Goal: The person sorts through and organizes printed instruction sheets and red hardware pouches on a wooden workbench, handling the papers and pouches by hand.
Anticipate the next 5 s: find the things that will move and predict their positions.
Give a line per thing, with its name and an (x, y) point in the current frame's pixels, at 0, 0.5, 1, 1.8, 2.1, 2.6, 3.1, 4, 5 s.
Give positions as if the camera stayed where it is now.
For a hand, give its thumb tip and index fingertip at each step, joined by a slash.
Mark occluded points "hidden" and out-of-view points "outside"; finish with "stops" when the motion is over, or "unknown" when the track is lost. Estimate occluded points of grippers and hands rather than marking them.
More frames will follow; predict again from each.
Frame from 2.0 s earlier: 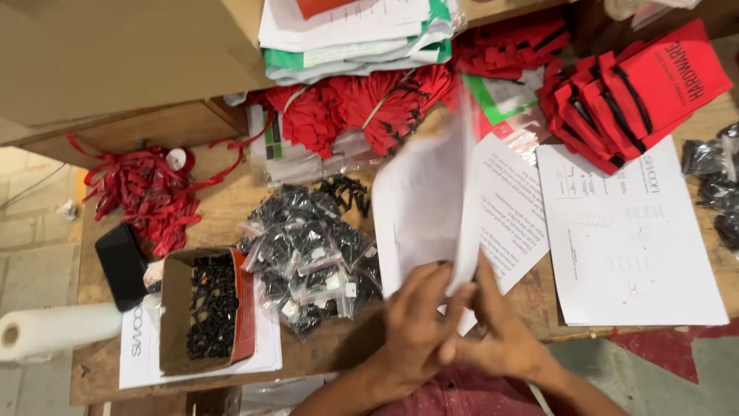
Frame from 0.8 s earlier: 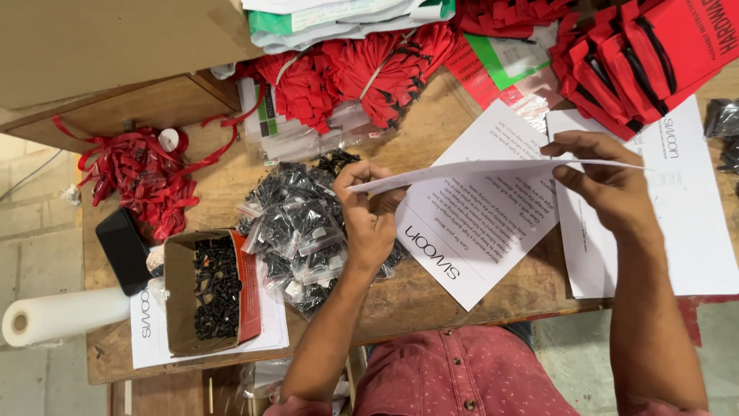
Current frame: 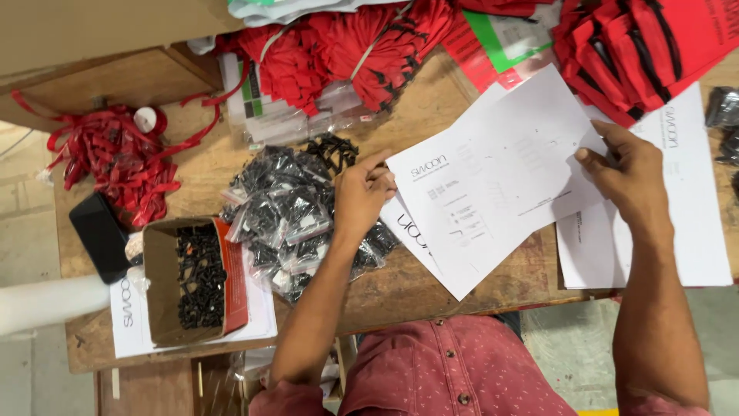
white assembly instruction sheets: (497, 179) (490, 179) (471, 195) (441, 207) (442, 203) (449, 215) (454, 222) (436, 188) (430, 195)
left hand: (388, 175)/(385, 146) (391, 179)/(391, 162) (393, 180)/(391, 165) (389, 183)/(388, 167) (389, 180)/(388, 166) (391, 191)/(399, 172) (392, 190)/(400, 179) (454, 248)/(452, 216) (427, 268)/(446, 241)
right hand: (579, 157)/(590, 128) (573, 155)/(587, 130) (535, 218)/(531, 182) (479, 265)/(441, 235) (473, 274)/(437, 236) (432, 188)/(442, 145) (514, 264)/(519, 230) (487, 208)/(476, 176) (488, 235)/(445, 214)

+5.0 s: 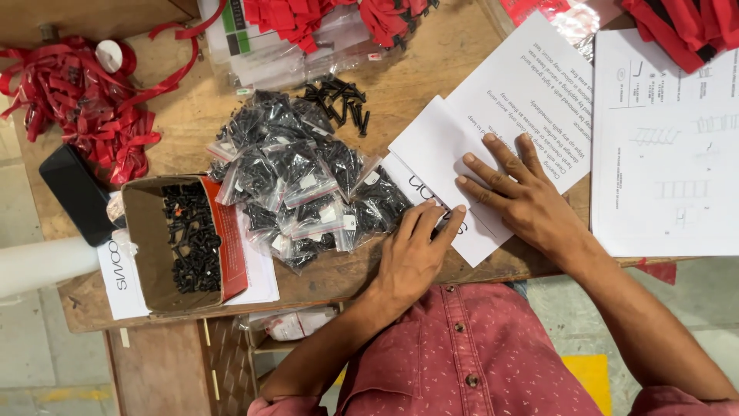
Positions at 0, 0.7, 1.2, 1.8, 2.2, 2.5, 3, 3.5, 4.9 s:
white assembly instruction sheets: (445, 156) (445, 155) (463, 159) (458, 161) (420, 209) (413, 214) (442, 185) (575, 171) (516, 161)
red hardware pouch: hidden hidden hidden outside outside outside (416, 108) (434, 128) (513, 127)
left hand: (437, 237)/(461, 209) (491, 203)/(495, 172) (445, 134)/(423, 89) (414, 142)/(419, 132) (368, 219)/(368, 206) (363, 224)/(359, 212) (406, 220)/(413, 206) (486, 191)/(477, 160) (502, 201)/(496, 187)
right hand: (507, 201)/(461, 178) (528, 184)/(519, 134) (526, 191)/(513, 150) (515, 136)/(522, 125) outside outside (500, 212)/(488, 191) (581, 195)/(610, 157) (493, 218)/(495, 194)

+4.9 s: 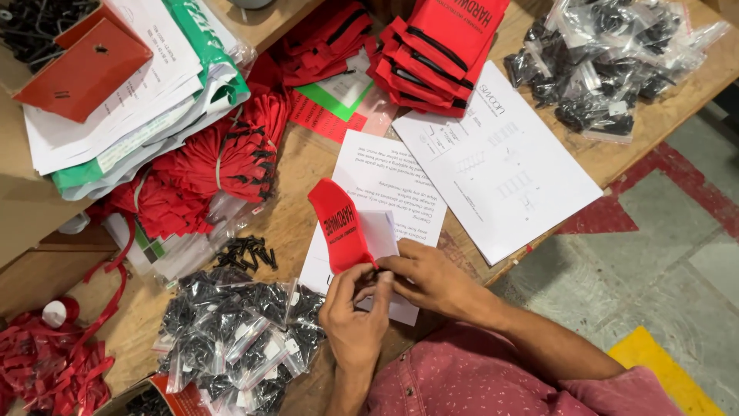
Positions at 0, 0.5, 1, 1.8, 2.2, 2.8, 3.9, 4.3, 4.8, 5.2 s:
white assembly instruction sheets: (378, 235) (411, 233) (389, 207) (430, 270) (409, 279) (412, 288) (405, 260) (411, 266) (401, 255) hidden
red hardware pouch: (341, 225) (337, 234) (336, 261) (312, 247) (303, 243) (313, 234) (306, 236) (306, 248) (305, 247) (311, 268)
left hand: (376, 272)/(367, 264) (319, 289)/(313, 286) (371, 302)/(358, 283) (372, 263)/(367, 267) (373, 252)/(367, 255) (384, 255)/(380, 243) (364, 274)/(354, 255) (375, 260)/(362, 242) (380, 269)/(371, 246) (381, 272)/(381, 251)
right hand: (387, 285)/(377, 266) (407, 241)/(399, 236) (394, 223)/(384, 204) (449, 270)/(441, 234) (422, 264)/(417, 231) (415, 268)/(408, 229) (418, 268)/(416, 249) (432, 264)/(426, 259) (406, 270)/(402, 260) (407, 278)/(390, 259)

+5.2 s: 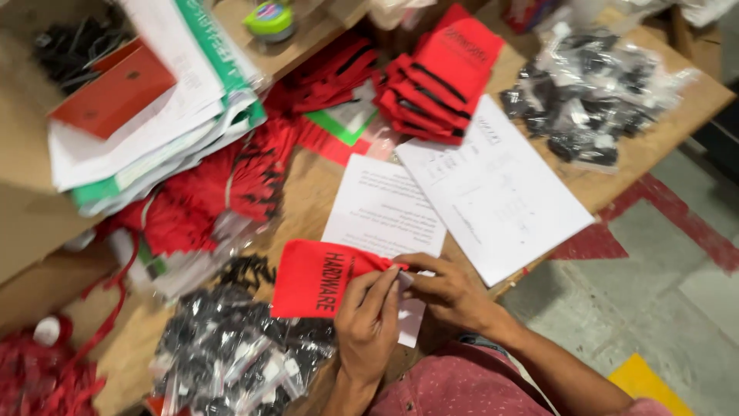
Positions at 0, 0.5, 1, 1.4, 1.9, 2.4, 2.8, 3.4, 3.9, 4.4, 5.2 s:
red hardware pouch: (329, 280) (365, 249) (363, 263) (443, 176) (458, 54) (420, 52) (424, 59) stops
stack of printed care sheets: (383, 220) (383, 220) (383, 220) (383, 220) (383, 220) (383, 220) (383, 220) (383, 220) (383, 220) (383, 220) (378, 235)
left hand: (393, 287)/(394, 266) (379, 290)/(314, 281) (390, 291)/(381, 275) (374, 296)/(355, 265) outside/(352, 411) unknown
right hand: (417, 294)/(400, 275) (412, 278)/(409, 266) (436, 252)/(435, 222) (480, 186)/(498, 154) (498, 81)/(517, 59) (430, 88)/(443, 70) (457, 97)/(465, 88) (430, 131)/(432, 127) (413, 180)/(413, 170) (417, 213)/(415, 204) (400, 329)/(384, 298)

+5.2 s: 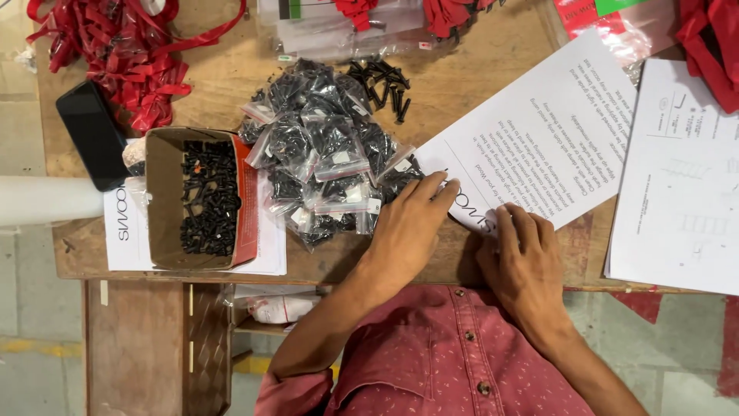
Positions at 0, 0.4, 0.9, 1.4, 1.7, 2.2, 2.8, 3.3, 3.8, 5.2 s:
stack of printed care sheets: (531, 144) (518, 147) (498, 165) (550, 238) (547, 203) stops
printed care text sheet: (531, 144) (518, 147) (498, 162) (518, 132) (511, 122) (509, 105) (513, 109) (503, 109) (501, 109) (496, 95)
white assembly diagram sheet: (687, 179) (687, 179) (687, 179) (687, 179) (687, 179) (687, 179) (731, 177) (733, 168) (723, 169) (645, 136)
left hand: (428, 223)/(453, 182) (479, 213)/(495, 199) (490, 263)/(495, 247) (524, 245)/(533, 223) (507, 207)/(502, 199) (502, 199)/(476, 152) (503, 197)/(484, 152) (490, 199)/(499, 183) (494, 197)/(505, 186) (498, 263)/(496, 260)
right hand: (487, 247)/(499, 210) (497, 252)/(514, 203) (567, 211)/(624, 180) (615, 199)/(579, 162) (589, 203)/(633, 169) (680, 345)/outside (642, 275)/(667, 231) (633, 252)/(661, 230) (636, 261)/(656, 234) (535, 184)/(533, 190)

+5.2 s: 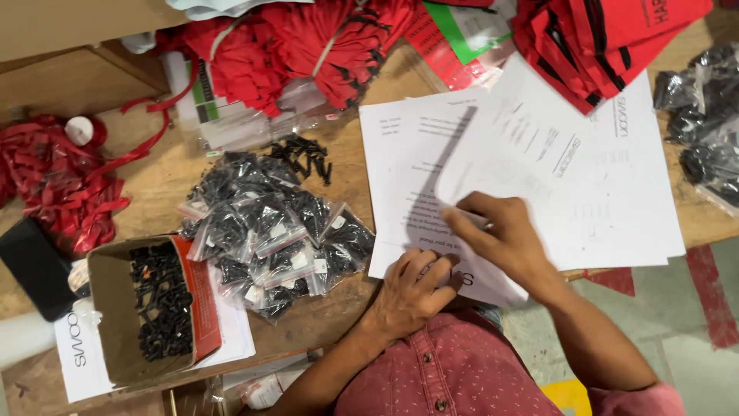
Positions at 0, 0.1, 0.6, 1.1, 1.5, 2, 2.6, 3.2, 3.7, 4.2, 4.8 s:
printed care text sheet: (410, 144) (396, 148) (379, 164) (392, 170) (524, 191) (502, 147) (504, 168) hidden hidden hidden hidden
white assembly diagram sheet: (525, 156) (492, 182) (453, 174) (479, 167) (518, 186) (497, 145) (497, 167) (486, 167) (484, 169) (489, 172) (483, 173)
left hand: (451, 291)/(449, 289) (454, 294)/(448, 295) (454, 271)/(448, 259) (495, 285)/(470, 236) (395, 201)/(333, 145) (387, 182)/(358, 162) (403, 177)/(362, 156) (378, 163)/(365, 138) (376, 177)/(375, 151) stops
right hand: (449, 216)/(454, 221) (427, 215)/(433, 225) (579, 224)/(571, 208) (501, 245)/(501, 226) (598, 186)/(586, 177) (553, 163)/(562, 135) (550, 165)/(579, 114) (574, 149)/(573, 126) (565, 149)/(570, 124) (567, 152)/(568, 127) (572, 156)/(582, 123)

